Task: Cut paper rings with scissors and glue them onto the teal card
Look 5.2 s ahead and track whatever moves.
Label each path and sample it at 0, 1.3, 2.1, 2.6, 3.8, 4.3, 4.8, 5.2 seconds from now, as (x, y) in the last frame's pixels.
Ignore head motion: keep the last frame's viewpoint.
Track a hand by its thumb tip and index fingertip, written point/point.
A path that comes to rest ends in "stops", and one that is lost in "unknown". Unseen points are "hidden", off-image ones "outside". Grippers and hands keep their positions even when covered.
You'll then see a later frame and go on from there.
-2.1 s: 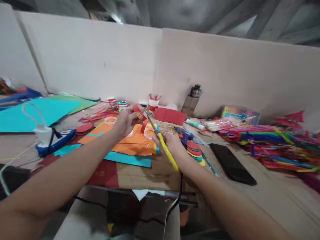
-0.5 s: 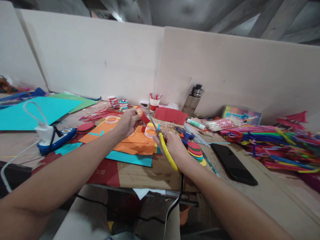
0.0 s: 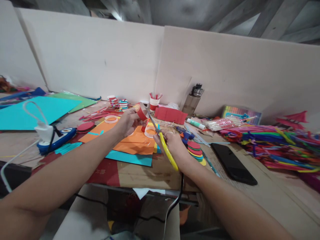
scissors with yellow and red handles: (161, 136) (160, 137) (160, 136) (160, 136) (171, 127) (170, 128) (162, 137) (159, 138)
red paper cup ring: (141, 112) (138, 112) (138, 114) (137, 114) (150, 126) (141, 125) (133, 124) (127, 132)
left hand: (148, 112)/(143, 114) (146, 109)/(142, 112) (149, 111)/(143, 115) (147, 113)/(142, 114) (154, 119)/(153, 127) (143, 110)/(140, 115) (134, 123)/(132, 124) (130, 134)/(130, 133)
right hand: (152, 136)/(158, 142) (153, 136)/(156, 142) (154, 136)/(155, 138) (154, 135)/(156, 139) (158, 128)/(164, 124) (161, 127)/(163, 134) (157, 138)/(159, 134) (155, 140)/(158, 135)

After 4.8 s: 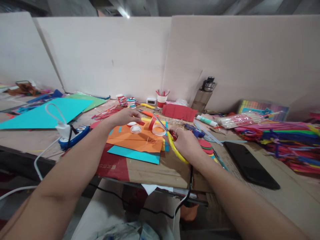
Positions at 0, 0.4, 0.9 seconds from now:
scissors with yellow and red handles: (170, 135) (166, 136) (163, 141)
red paper cup ring: (141, 123) (135, 130) (133, 132)
left hand: (142, 122)/(140, 123) (138, 132)/(138, 131) (143, 116)/(137, 120)
right hand: (164, 136)/(167, 132) (163, 139)/(166, 134) (160, 147)/(164, 139)

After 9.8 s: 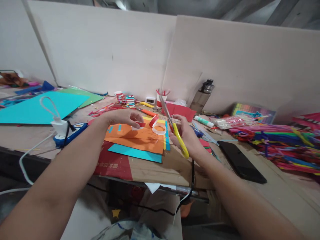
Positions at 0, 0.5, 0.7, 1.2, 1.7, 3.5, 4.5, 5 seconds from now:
scissors with yellow and red handles: (174, 126) (172, 128) (171, 130) (182, 121) (178, 122) (188, 136) stops
red paper cup ring: (137, 126) (134, 128) hidden hidden hidden hidden (134, 114) (137, 115)
bunch of thin paper trimmings: (151, 139) (151, 139) (151, 140) (150, 138) (149, 150) (148, 157) (147, 190) (138, 221)
left hand: (140, 127)/(143, 124) (150, 119)/(152, 116) (163, 134)/(167, 129) (156, 135)/(152, 138) (154, 141)/(157, 140) unknown
right hand: (167, 135)/(170, 117) (169, 135)/(171, 144) (171, 140)/(170, 150) (177, 125)/(176, 130) (176, 127)/(181, 120) (126, 137)/(131, 133) (163, 168)/(158, 160) (157, 209)/(146, 199)

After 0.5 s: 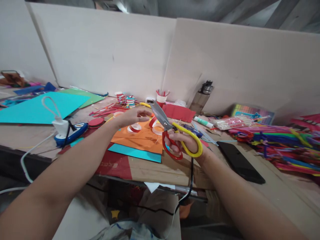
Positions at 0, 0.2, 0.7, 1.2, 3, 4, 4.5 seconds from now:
scissors with yellow and red handles: (171, 129) (171, 130) (181, 121) (177, 122) (187, 137) stops
red paper cup ring: (134, 129) hidden hidden hidden hidden (134, 115) (137, 115)
bunch of thin paper trimmings: (151, 139) (151, 140) (150, 138) (149, 150) (148, 157) (146, 189) (137, 218)
left hand: (150, 120)/(152, 116) (162, 134)/(167, 129) (155, 135)/(152, 138) (154, 142)/(157, 140) unknown
right hand: (169, 136)/(170, 144) (170, 140)/(169, 150) (176, 126)/(175, 131) (175, 128)/(181, 120) (126, 137)/(131, 133) (162, 168)/(157, 160) (156, 207)/(145, 198)

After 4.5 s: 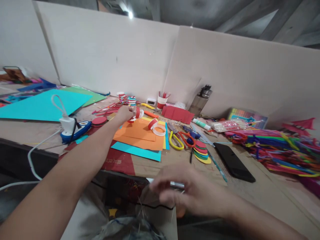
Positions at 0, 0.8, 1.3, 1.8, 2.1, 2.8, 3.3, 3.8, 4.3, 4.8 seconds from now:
red paper cup ring: (140, 115) (146, 116) (143, 117) (142, 116) (146, 116) (155, 119) (155, 117) (156, 118) (156, 118) (159, 118)
white paper cup bottom: (143, 120) (150, 131) (146, 131) (145, 135) stops
right hand: (160, 196)/(150, 189) (154, 125)/(154, 127) (150, 136)/(148, 135) (148, 133)/(151, 136) (156, 122)/(155, 126) (159, 119)/(157, 124) (161, 117)/(160, 121) (160, 118)/(161, 123) (161, 117)/(160, 121) (157, 122)/(155, 121)

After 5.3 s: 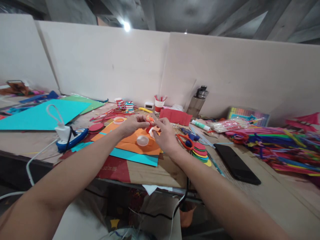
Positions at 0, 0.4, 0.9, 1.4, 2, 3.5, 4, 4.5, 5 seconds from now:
red paper cup ring: (151, 121) (152, 121) (151, 118) (150, 116) (151, 119) (154, 122) (153, 120) (145, 135) (141, 141)
left hand: (150, 125)/(148, 124) (150, 126)/(149, 125) (147, 117)/(147, 119) (145, 113)/(145, 114) (145, 115)/(147, 115) (148, 120)/(151, 114) (148, 119)/(149, 119) (142, 138)/(142, 138) (146, 130)/(145, 128)
right hand: (154, 130)/(151, 125) (149, 127)/(153, 116) (150, 126)/(155, 114) (154, 122)/(158, 109) (150, 127)/(154, 114) (150, 127)/(152, 117) (153, 122)/(157, 115) (158, 129)/(158, 127) (158, 137)/(157, 138)

